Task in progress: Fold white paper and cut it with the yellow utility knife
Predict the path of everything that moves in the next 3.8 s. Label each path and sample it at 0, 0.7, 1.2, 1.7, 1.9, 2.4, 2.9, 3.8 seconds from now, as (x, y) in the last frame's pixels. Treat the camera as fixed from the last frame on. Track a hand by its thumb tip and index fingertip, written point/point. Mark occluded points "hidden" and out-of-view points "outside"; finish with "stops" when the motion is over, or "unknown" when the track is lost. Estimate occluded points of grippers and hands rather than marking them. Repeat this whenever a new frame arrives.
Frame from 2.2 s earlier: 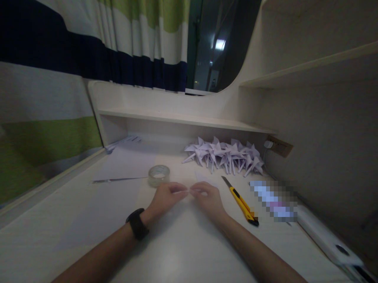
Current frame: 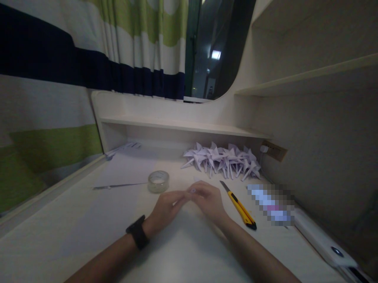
narrow rolled white paper stick: (188, 195) (176, 193) (175, 196) (175, 203) (174, 209) (174, 212) (182, 206) (180, 214)
left hand: (188, 198)/(193, 199) (180, 185)/(184, 185) (178, 184)/(182, 190) (180, 186)/(184, 191) (180, 186)/(183, 191) (183, 188)/(183, 199) (186, 203)/(182, 211) (182, 213)/(178, 221)
right hand: (187, 193)/(187, 195) (176, 177)/(176, 178) (174, 177)/(176, 179) (174, 177)/(177, 181) (174, 178)/(177, 181) (179, 182)/(182, 185) (187, 200)/(188, 206) (184, 209)/(184, 216)

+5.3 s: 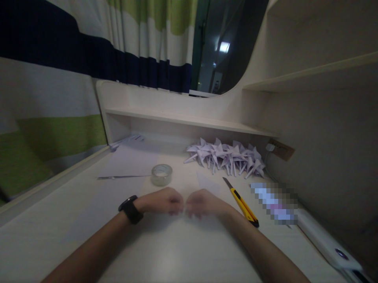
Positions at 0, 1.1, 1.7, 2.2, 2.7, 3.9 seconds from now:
narrow rolled white paper stick: (184, 211) (183, 216) (183, 218) (183, 217) (182, 213) (167, 206)
left hand: (183, 208)/(179, 216) (183, 215)/(177, 222) (182, 216)/(176, 222) (184, 214)/(177, 222) (179, 212)/(176, 219) unknown
right hand: (188, 209)/(187, 210) (189, 214)/(189, 221) (191, 215)/(191, 219) (186, 216)/(190, 220) (185, 214)/(189, 217) (183, 211)/(185, 213)

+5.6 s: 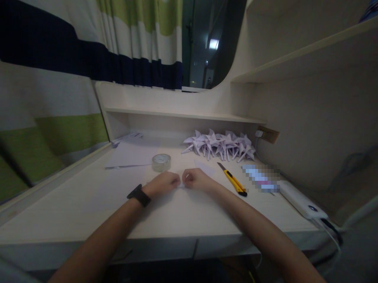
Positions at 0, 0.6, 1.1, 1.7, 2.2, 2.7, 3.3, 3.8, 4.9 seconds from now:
narrow rolled white paper stick: (180, 186) (176, 184) (179, 185) (180, 187) (184, 184) (180, 186) (174, 188) (168, 190) (168, 188)
yellow utility knife: (233, 181) (233, 181) (233, 181) (233, 181) (233, 181) (231, 178) (234, 172) (231, 162) (210, 159)
left hand: (177, 184)/(176, 187) (176, 182)/(174, 186) (179, 182)/(177, 186) (180, 185)/(178, 189) (183, 187)/(184, 187) unknown
right hand: (189, 184)/(184, 183) (187, 185)/(184, 180) (184, 185)/(185, 188) (185, 185)/(187, 189) (194, 179)/(199, 185) (228, 180)/(236, 181) (231, 174)/(235, 173) (238, 166)/(242, 167) (219, 155)/(223, 156)

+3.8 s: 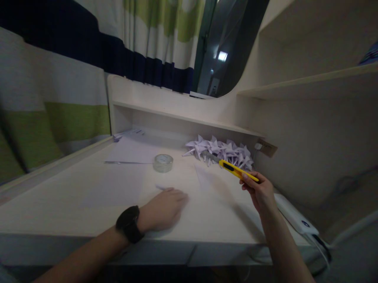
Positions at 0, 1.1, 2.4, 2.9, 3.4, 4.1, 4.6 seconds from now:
narrow rolled white paper stick: (170, 191) (170, 189) (186, 190) (186, 190) (186, 191) (186, 191) (177, 189)
yellow utility knife: (236, 171) (216, 165) (224, 175) stops
left hand: (180, 209)/(191, 203) (191, 169)/(189, 169) (188, 190)/(188, 193) stops
right hand: (242, 176)/(245, 176) (223, 163)/(226, 163) (208, 181)/(207, 178) stops

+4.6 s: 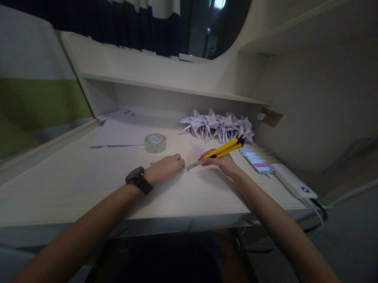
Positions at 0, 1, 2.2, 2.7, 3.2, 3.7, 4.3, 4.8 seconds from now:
narrow rolled white paper stick: (172, 168) (174, 167) (175, 170) (183, 165) (183, 164) (182, 168) (182, 162) (180, 149)
yellow utility knife: (221, 152) (222, 152) (222, 153) (229, 166) (231, 163) (231, 166) (247, 148) (236, 148)
left hand: (183, 169)/(184, 170) (184, 169)/(181, 175) (184, 170)/(187, 171) (187, 168)/(187, 169) (188, 165)/(188, 167) (187, 170)/(187, 171) (185, 164)/(187, 164) (182, 153)/(185, 147)
right hand: (204, 160)/(202, 157) (203, 162)/(202, 158) (204, 163)/(203, 159) (203, 172)/(198, 166) (204, 168)/(199, 163) (205, 175)/(199, 168) (219, 154)/(217, 149) (230, 139)/(229, 149)

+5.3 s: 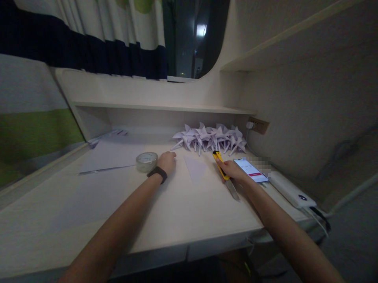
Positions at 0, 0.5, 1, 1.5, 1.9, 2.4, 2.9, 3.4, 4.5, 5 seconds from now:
yellow utility knife: (223, 171) (224, 175) (223, 175) (222, 172) (222, 173) (223, 174) (204, 166) (204, 167) (207, 170) (207, 170)
folded white paper piece: (195, 168) (196, 171) (182, 196) (172, 196) (176, 163) (167, 163) (153, 155) (158, 157) (176, 161) (175, 163)
left hand: (176, 161)/(178, 159) (200, 186)/(196, 184) (166, 210)/(176, 210) (161, 204)/(161, 215) (170, 165)/(164, 175) (167, 163)/(163, 172) (154, 154)/(155, 159) (157, 156)/(159, 163) (169, 171)/(170, 171) (168, 169)/(169, 167)
right hand: (216, 159)/(221, 174) (216, 164)/(222, 172) (217, 165)/(223, 171) (219, 164)/(225, 169) (196, 149)/(195, 156) (215, 164)/(210, 161) (210, 168)/(217, 170) (205, 172)/(214, 173) (183, 159)/(179, 157) (183, 164)/(180, 158)

